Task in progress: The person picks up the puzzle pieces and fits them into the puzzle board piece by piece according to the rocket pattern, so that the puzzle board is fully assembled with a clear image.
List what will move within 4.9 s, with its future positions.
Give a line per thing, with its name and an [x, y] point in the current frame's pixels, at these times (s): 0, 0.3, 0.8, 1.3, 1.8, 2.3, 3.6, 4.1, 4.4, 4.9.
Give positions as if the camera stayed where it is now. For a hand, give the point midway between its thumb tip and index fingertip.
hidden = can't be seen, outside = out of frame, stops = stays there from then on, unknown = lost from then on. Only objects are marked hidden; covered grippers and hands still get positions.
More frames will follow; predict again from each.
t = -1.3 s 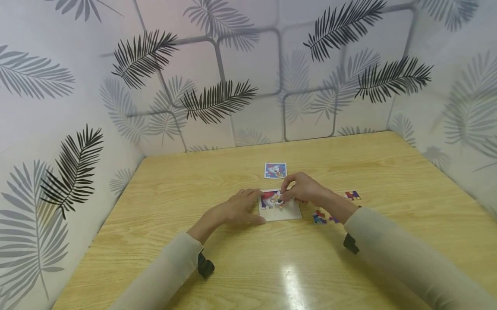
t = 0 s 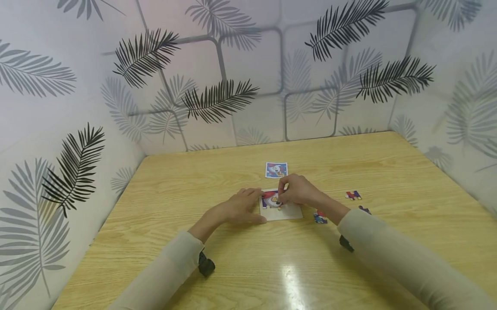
right hand: [279, 195] [278, 196] [279, 196] [279, 197] [279, 196] [280, 189] [308, 175] [317, 176] [324, 175] [332, 173]

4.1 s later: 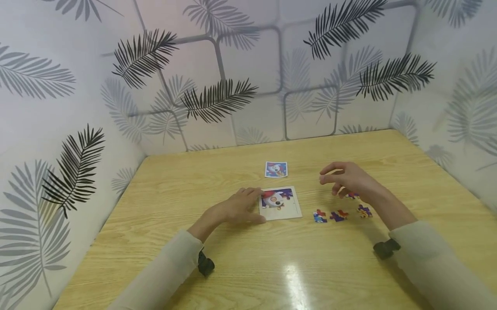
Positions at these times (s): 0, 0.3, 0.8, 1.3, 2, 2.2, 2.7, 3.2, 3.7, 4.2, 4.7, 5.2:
red and purple puzzle piece: [353, 195] [353, 195] [353, 195] [353, 195] [353, 195] [353, 195] [354, 193] [353, 194] [353, 195] [353, 194] [352, 188] [348, 187]
right hand: [316, 175] [324, 174] [332, 172] [341, 177] [344, 183] [346, 186] [345, 192] [346, 194] [347, 194] [345, 193] [344, 186] [342, 184]

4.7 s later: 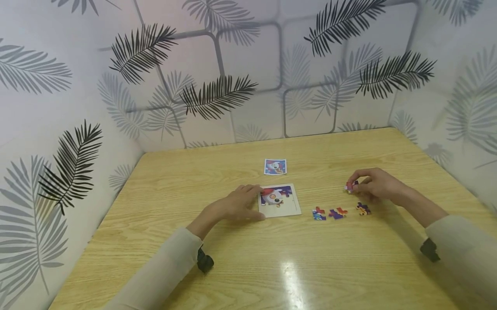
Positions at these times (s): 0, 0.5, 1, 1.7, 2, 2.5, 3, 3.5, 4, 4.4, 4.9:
red and purple puzzle piece: [351, 186] [347, 185] [340, 184] [330, 183] [323, 182] [311, 184] [303, 186] [296, 188] [293, 188] [289, 193] [286, 196]
right hand: [343, 184] [341, 182] [335, 179] [326, 178] [320, 178] [311, 179] [301, 181] [297, 183] [294, 184] [290, 187] [287, 190]

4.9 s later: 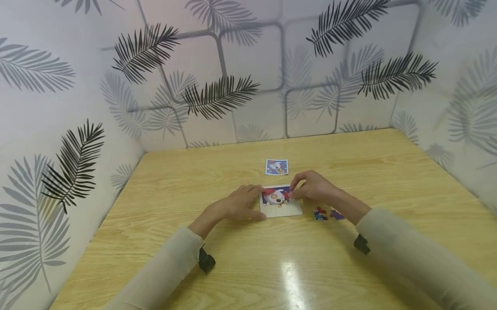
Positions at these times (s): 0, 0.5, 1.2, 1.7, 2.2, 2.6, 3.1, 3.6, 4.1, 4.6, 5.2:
right hand: [288, 190] [288, 192] [289, 193] [289, 194] [290, 194] [290, 188] [297, 180] [302, 179] [307, 184] [313, 190] [314, 199]

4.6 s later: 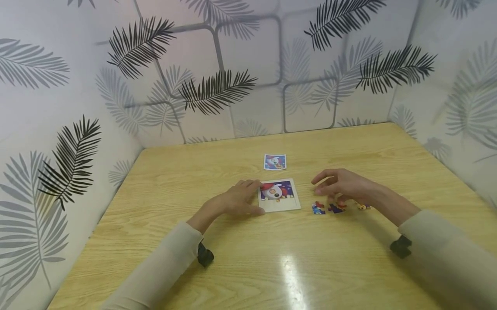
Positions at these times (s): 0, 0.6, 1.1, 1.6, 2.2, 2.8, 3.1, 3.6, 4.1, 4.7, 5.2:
light blue and red puzzle piece: [318, 208] [318, 208] [318, 208] [318, 209] [317, 208] [318, 201] [316, 198] [311, 195] [305, 193] [301, 190] [294, 190]
right hand: [310, 185] [311, 194] [312, 201] [312, 203] [313, 203] [309, 196] [308, 193] [304, 187] [300, 187] [298, 182] [293, 184]

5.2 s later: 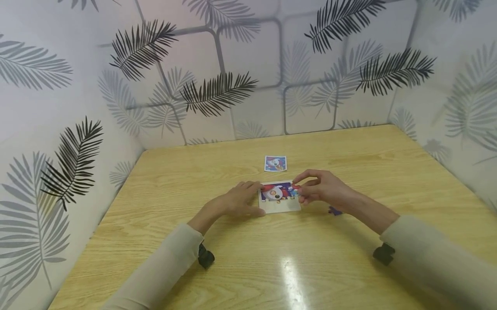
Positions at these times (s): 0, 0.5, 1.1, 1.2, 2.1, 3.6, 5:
light blue and red puzzle piece: [294, 191] [288, 191] [281, 196] [279, 195] [272, 199] [267, 203] [268, 203]
right hand: [294, 185] [287, 186] [280, 190] [279, 190] [273, 194] [270, 197] [271, 198]

